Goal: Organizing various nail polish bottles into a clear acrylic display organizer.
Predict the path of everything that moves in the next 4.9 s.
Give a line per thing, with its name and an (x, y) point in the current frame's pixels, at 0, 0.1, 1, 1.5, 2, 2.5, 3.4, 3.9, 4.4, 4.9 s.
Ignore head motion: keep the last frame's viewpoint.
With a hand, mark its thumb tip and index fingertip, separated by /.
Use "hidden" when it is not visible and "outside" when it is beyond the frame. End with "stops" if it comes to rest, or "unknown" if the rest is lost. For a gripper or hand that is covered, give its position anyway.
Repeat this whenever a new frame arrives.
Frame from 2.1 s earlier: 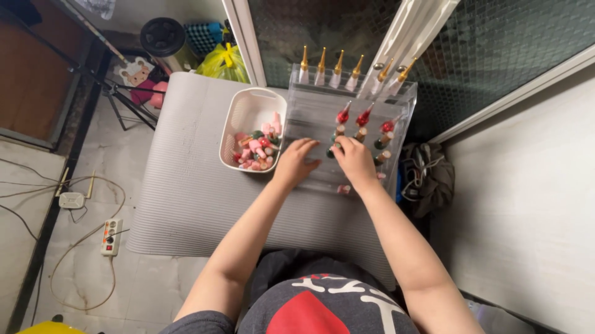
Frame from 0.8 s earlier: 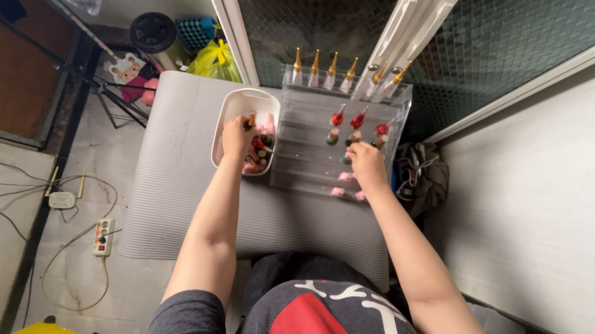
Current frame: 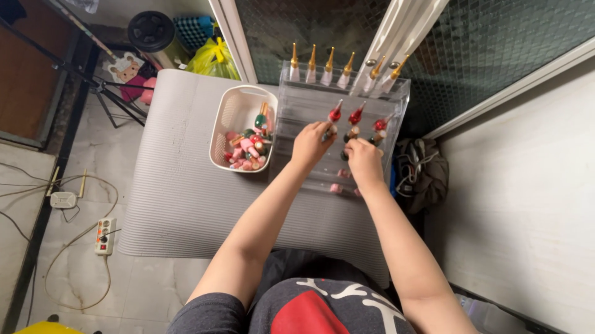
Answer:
dark green nail polish bottle: (327, 135) (327, 133) (249, 122) (241, 112) (241, 112) (241, 112) (241, 112) (241, 112) hidden hidden
dark green nail polish bottle: (346, 154) (346, 154) (345, 153) (323, 144) (289, 135) (246, 118) (248, 118) hidden hidden hidden
dark green nail polish bottle: (351, 135) (351, 135) (351, 135) (351, 135) (351, 135) (351, 133) (317, 131) (249, 125) (247, 119) (247, 119)
red nail polish bottle: (335, 115) (335, 115) (335, 115) (335, 115) (335, 115) (335, 115) (335, 115) (336, 113) (323, 112) (295, 125)
left hand: (336, 136)/(330, 124) (334, 135)/(329, 124) (257, 121)/(250, 114) (324, 153)/(322, 134) (296, 141)/(289, 127) (255, 123)/(245, 119) (320, 138)/(314, 121) (257, 131)/(246, 121) (288, 131)/(279, 109) (296, 134)/(290, 119)
right hand: (345, 148)/(347, 148) (346, 148)/(348, 149) (348, 149)/(346, 144) (332, 143)/(332, 133) (356, 130)/(351, 125) (356, 128)/(350, 126) (329, 123)/(330, 115) (343, 103)/(343, 93) (333, 108)/(333, 104) (319, 124)/(323, 112)

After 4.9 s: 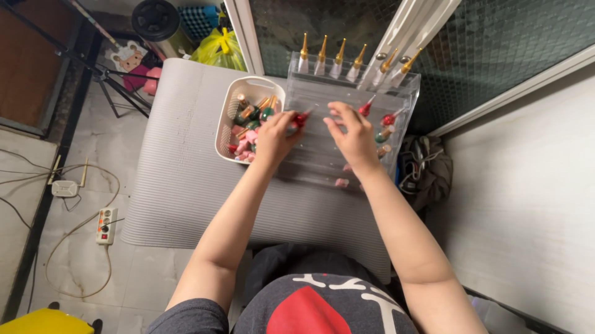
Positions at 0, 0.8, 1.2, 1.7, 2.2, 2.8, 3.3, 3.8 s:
red nail polish bottle: (300, 119) (249, 116) (249, 116) (249, 116) hidden hidden hidden hidden
red nail polish bottle: (364, 109) (361, 114) (320, 121) (276, 123) (264, 118) (257, 122) stops
dark green nail polish bottle: (382, 152) (382, 152) (382, 152) (382, 152) (379, 149) (374, 152) (330, 150) (262, 137)
left hand: (300, 129)/(295, 113) (276, 134)/(267, 120) (314, 141)/(310, 119) (279, 133)/(274, 120) (273, 129)/(268, 114) (323, 159)/(323, 141) (330, 159)/(327, 138) (268, 142)/(255, 129)
right hand: (324, 118)/(329, 106) (364, 109)/(368, 98) (333, 118)/(336, 112) (331, 134)/(331, 123) (375, 143)/(375, 137) (376, 149)/(379, 140) (338, 150)/(339, 139) (347, 156)/(348, 145)

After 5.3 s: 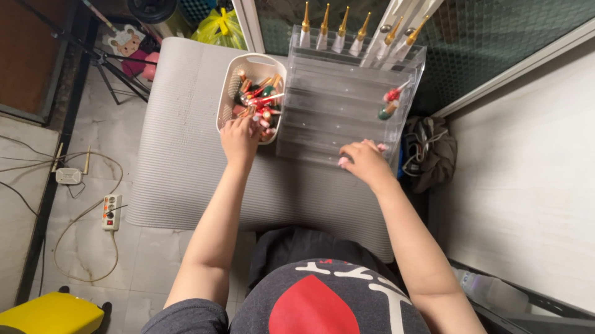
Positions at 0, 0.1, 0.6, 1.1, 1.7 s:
pink nail polish bottle: (343, 161) (343, 161) (334, 155) (290, 125) hidden
left hand: (261, 127)/(252, 114) (265, 126)/(252, 113) (325, 164)/(320, 145) (292, 132)/(284, 131) (272, 124)/(261, 115)
right hand: (342, 164)/(343, 153) (344, 166)/(342, 157) (337, 152)/(338, 151) (338, 147)/(338, 138) (372, 151)/(363, 145)

